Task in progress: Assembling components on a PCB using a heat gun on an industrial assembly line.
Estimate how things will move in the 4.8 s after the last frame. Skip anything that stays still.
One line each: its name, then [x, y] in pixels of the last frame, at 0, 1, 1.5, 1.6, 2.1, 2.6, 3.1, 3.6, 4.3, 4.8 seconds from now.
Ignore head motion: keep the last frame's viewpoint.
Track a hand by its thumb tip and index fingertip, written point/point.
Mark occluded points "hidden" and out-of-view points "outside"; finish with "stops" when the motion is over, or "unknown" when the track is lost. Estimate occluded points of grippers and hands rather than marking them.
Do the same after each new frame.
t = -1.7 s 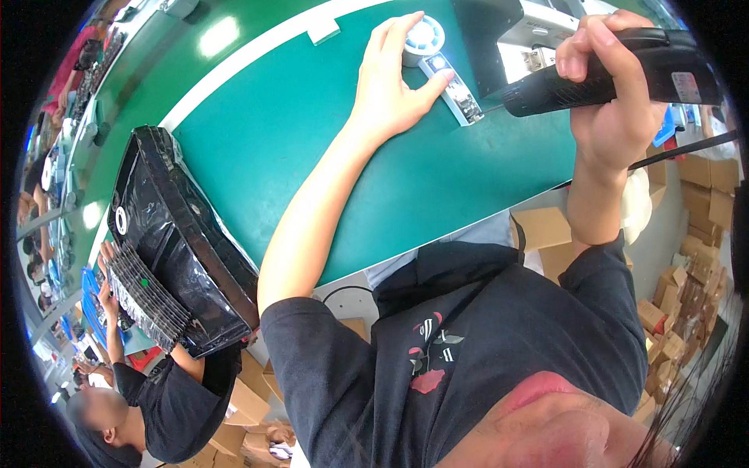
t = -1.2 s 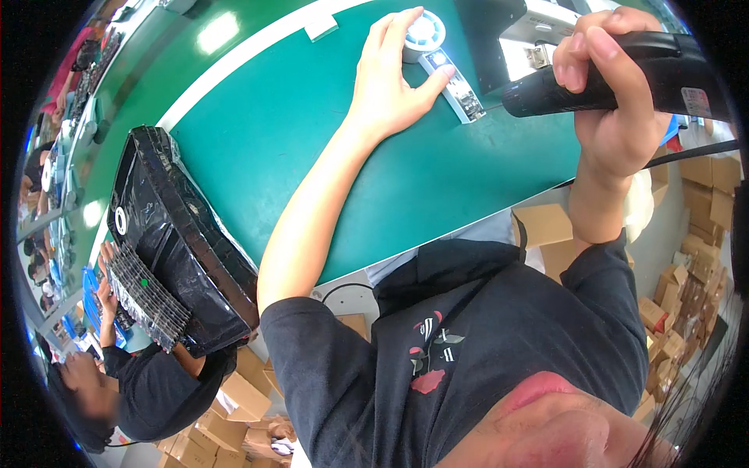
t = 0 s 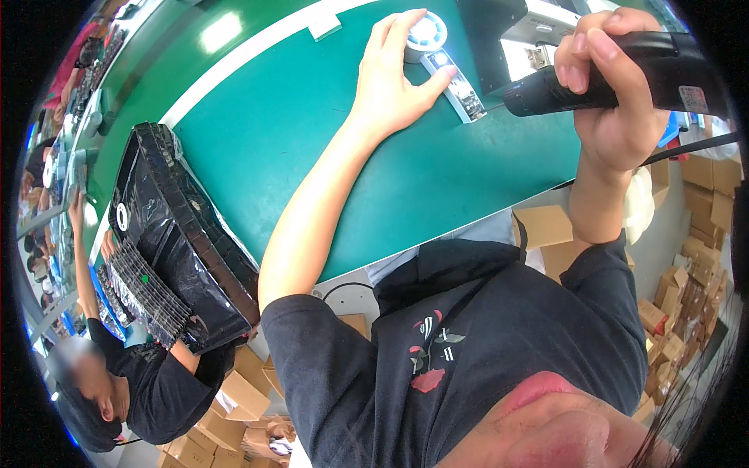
black corded electric screwdriver: [609, 77] [629, 101] [672, 68] [670, 67] [649, 84] [494, 2] [467, 10] [455, 20] hidden outside
light blue handheld fan: [442, 62] [443, 63] [437, 62] [441, 62] [440, 60] [442, 61] [442, 60] [444, 62] [461, 67] [477, 77]
left hand: [449, 65]/[423, 8] [448, 72]/[425, 13] [447, 72]/[410, 7] [451, 71]/[413, 7] [453, 73]/[408, 4] [453, 73]/[411, 7] [455, 65]/[415, 1] [454, 62]/[419, 0] [465, 91]/[437, 9] [473, 104]/[470, 21]
right hand: [603, 43]/[612, 23] [599, 85]/[599, 71] unknown

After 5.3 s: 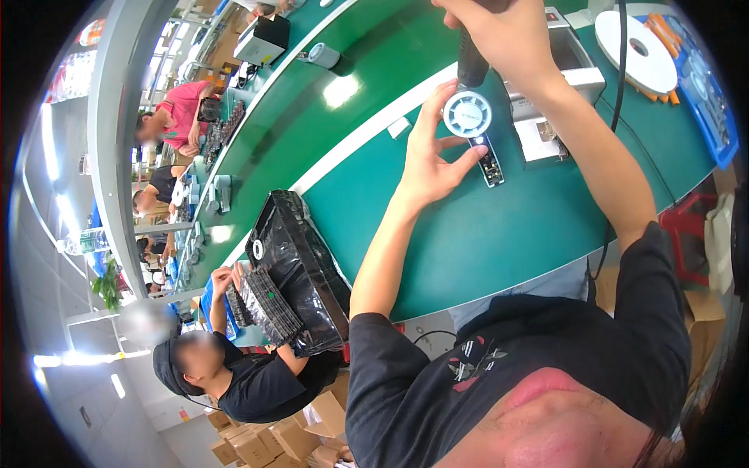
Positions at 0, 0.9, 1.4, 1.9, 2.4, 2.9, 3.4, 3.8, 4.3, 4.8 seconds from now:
black corded electric screwdriver: [475, 41] [456, 22] [454, 28] [454, 31] [453, 32] [452, 33] [452, 32] [457, 43] stops
light blue handheld fan: [475, 133] [467, 133] [467, 134] [468, 134] [468, 135] [467, 135] [461, 138] [375, 116] [383, 119] [380, 121]
left hand: [486, 154]/[453, 85] [482, 152]/[447, 86] [481, 151]/[446, 85] [482, 152]/[446, 85] [482, 151]/[446, 85] [481, 152]/[448, 85] [489, 150]/[442, 91] [381, 123]/[366, 81] [388, 129]/[381, 93] [389, 130]/[381, 94]
right hand: outside [418, 28]/[434, 17] [419, 35]/[436, 25] [421, 38]/[438, 30] [420, 40]/[438, 32] [419, 42]/[436, 33] [420, 41]/[436, 32] [418, 44]/[437, 34] [417, 43]/[438, 36] [417, 49]/[441, 41]

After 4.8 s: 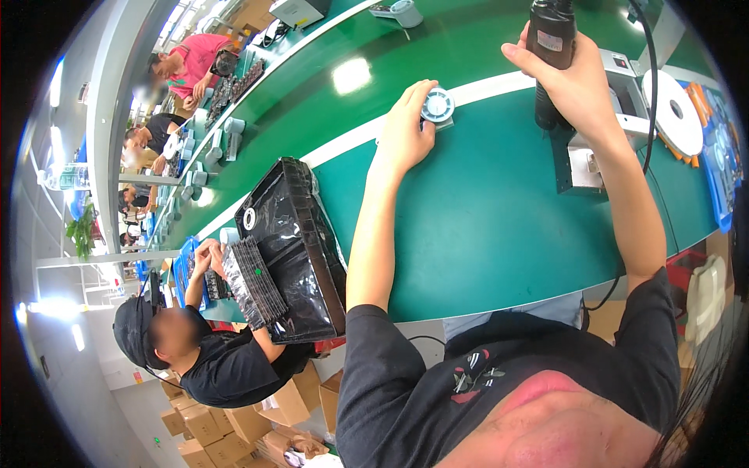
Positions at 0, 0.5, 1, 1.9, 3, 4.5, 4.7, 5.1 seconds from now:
black corded electric screwdriver: [550, 56] [552, 59] [554, 59] [557, 61] [547, 57] [550, 53] [569, 57] [556, 59]
left hand: [429, 121]/[433, 82] [447, 131]/[431, 81] [458, 107]/[452, 80] [393, 402]/[393, 445] outside/[389, 445] [613, 328]/[595, 312] [596, 387]/[604, 361] [543, 333]/[542, 325]

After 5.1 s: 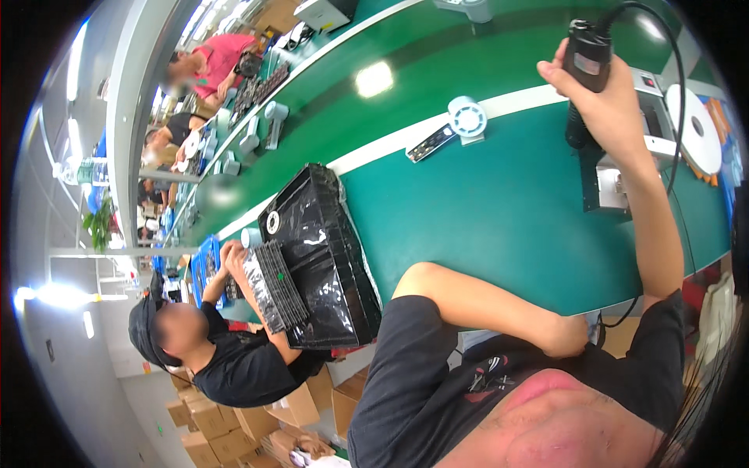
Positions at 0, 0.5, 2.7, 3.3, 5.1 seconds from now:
black corded electric screwdriver: [585, 77] [578, 77] [567, 74] [580, 77] [570, 76]
left hand: [558, 348]/[558, 340] [608, 348]/[600, 334] [201, 256]/[179, 195] [248, 262]/[229, 218] unknown
right hand: [545, 65]/[560, 64] [536, 70]/[555, 71] [535, 74]/[548, 67] [568, 79]/[567, 48] [551, 71]/[564, 49]

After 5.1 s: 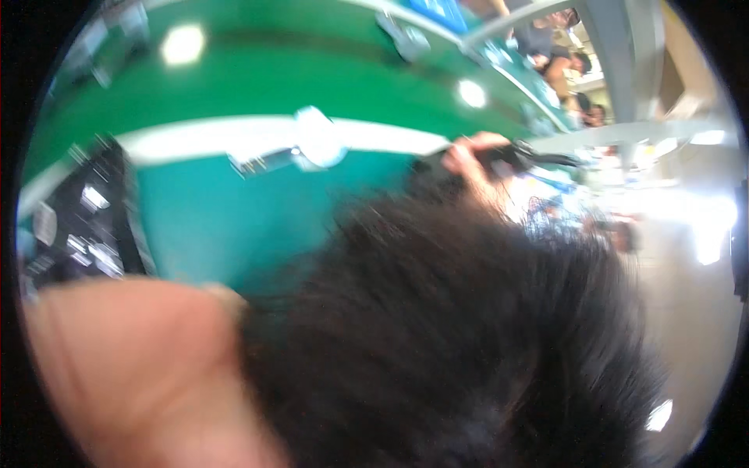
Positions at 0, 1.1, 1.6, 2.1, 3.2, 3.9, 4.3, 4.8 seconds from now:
black corded electric screwdriver: [474, 167] [486, 177] [485, 177] [485, 174] [482, 176] [473, 175] [472, 166] [474, 178]
right hand: [459, 156]/[482, 146] [460, 155]/[467, 161] [457, 155]/[465, 159] [461, 154]/[470, 151] [456, 154]/[467, 147] [452, 151]/[462, 150] [449, 151]/[461, 141] [450, 152]/[462, 150]

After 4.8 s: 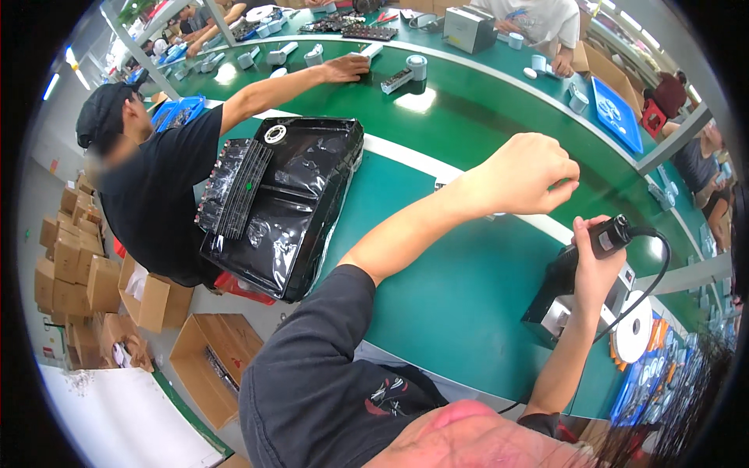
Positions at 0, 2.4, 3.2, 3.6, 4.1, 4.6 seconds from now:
black corded electric screwdriver: [592, 249] hidden [653, 302] [654, 305] [679, 332] [662, 357]
light blue handheld fan: [407, 74] [407, 74] [439, 80] [502, 80] [513, 263] [532, 284]
left hand: [569, 188]/[561, 183] [489, 86]/[480, 73] [426, 95]/[421, 88] [497, 90]/[488, 89] [484, 288]/[487, 245] [514, 322]/[526, 269]
right hand: [577, 219]/[587, 222] [663, 164]/[670, 172] [692, 285]/[687, 257] [700, 291]/[693, 260] [719, 311]/[719, 292] [701, 350]/[702, 307]

